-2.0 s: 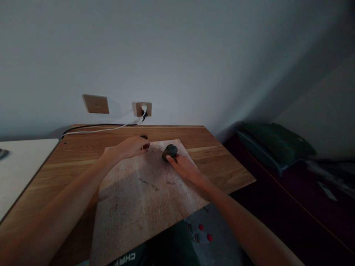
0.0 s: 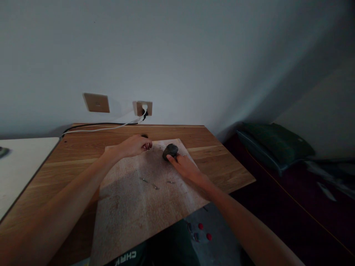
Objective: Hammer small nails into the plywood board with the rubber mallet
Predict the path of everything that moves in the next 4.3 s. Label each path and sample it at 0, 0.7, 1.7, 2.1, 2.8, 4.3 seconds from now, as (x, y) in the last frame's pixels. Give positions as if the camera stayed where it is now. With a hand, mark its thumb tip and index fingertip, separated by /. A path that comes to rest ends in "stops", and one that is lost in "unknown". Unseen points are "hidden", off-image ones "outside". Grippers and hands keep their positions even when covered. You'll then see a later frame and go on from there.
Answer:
black rubber mallet: (170, 153) (170, 152) (152, 140) (150, 143) (164, 154) (164, 154)
small metal nail: (144, 180) (144, 180) (144, 180) (144, 180) hidden (140, 151)
left hand: (144, 148)/(149, 151) (145, 148)/(145, 150) (134, 146)/(137, 147) (136, 156)/(133, 157) (141, 178)/(145, 171) (137, 151)/(140, 154)
right hand: (167, 161)/(170, 160) (167, 161)/(170, 161) (148, 148)/(154, 152) (146, 151)/(151, 152) (161, 163)/(165, 164) (161, 164)/(165, 162)

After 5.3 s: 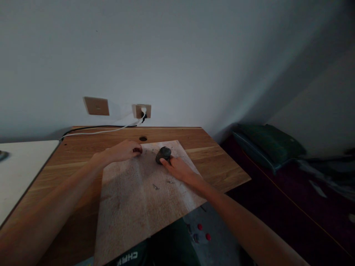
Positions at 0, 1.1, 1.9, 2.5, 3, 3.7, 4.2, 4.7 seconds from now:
black rubber mallet: (163, 155) (154, 146) (144, 144) (158, 150) (163, 154) stops
small metal nail: (155, 187) (155, 187) (155, 187) (155, 187) (142, 172) (125, 154) (122, 155) (125, 155)
left hand: (138, 153)/(141, 156) (138, 155)/(142, 149) (137, 156)/(142, 147) (139, 156)/(143, 146) (165, 185)/(170, 187) (133, 153)/(134, 152) (126, 155)/(128, 155) (120, 156)/(127, 155)
right hand: (161, 165)/(164, 163) (150, 153)/(156, 157) (138, 152)/(146, 153) (153, 154)/(158, 157) (161, 163)/(164, 163) (160, 160)/(165, 164) stops

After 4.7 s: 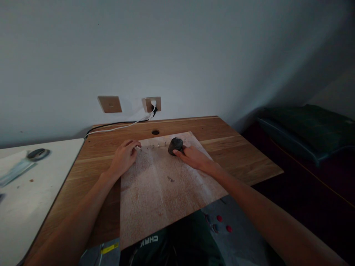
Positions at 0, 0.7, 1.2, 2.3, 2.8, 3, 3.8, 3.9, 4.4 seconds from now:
left hand: (134, 150)/(140, 148) (141, 149)/(142, 149) (136, 151)/(143, 150) (139, 151)/(143, 152) (138, 152)/(144, 151) (138, 152)/(144, 151) (138, 152)/(145, 151) (140, 153)/(145, 151) (146, 148)/(146, 148)

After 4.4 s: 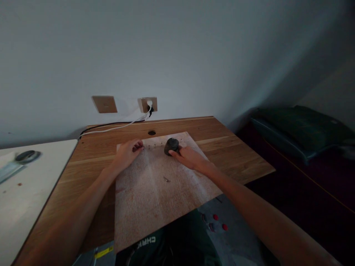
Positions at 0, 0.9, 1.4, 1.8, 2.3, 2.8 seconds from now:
black rubber mallet: (172, 146) (172, 146) (172, 146) (172, 147) (155, 139) (147, 138)
right hand: (169, 151)/(175, 154) (169, 151)/(176, 155) (169, 151)/(176, 156) (169, 152)/(175, 157) (151, 145)/(158, 149) (141, 145)/(151, 149)

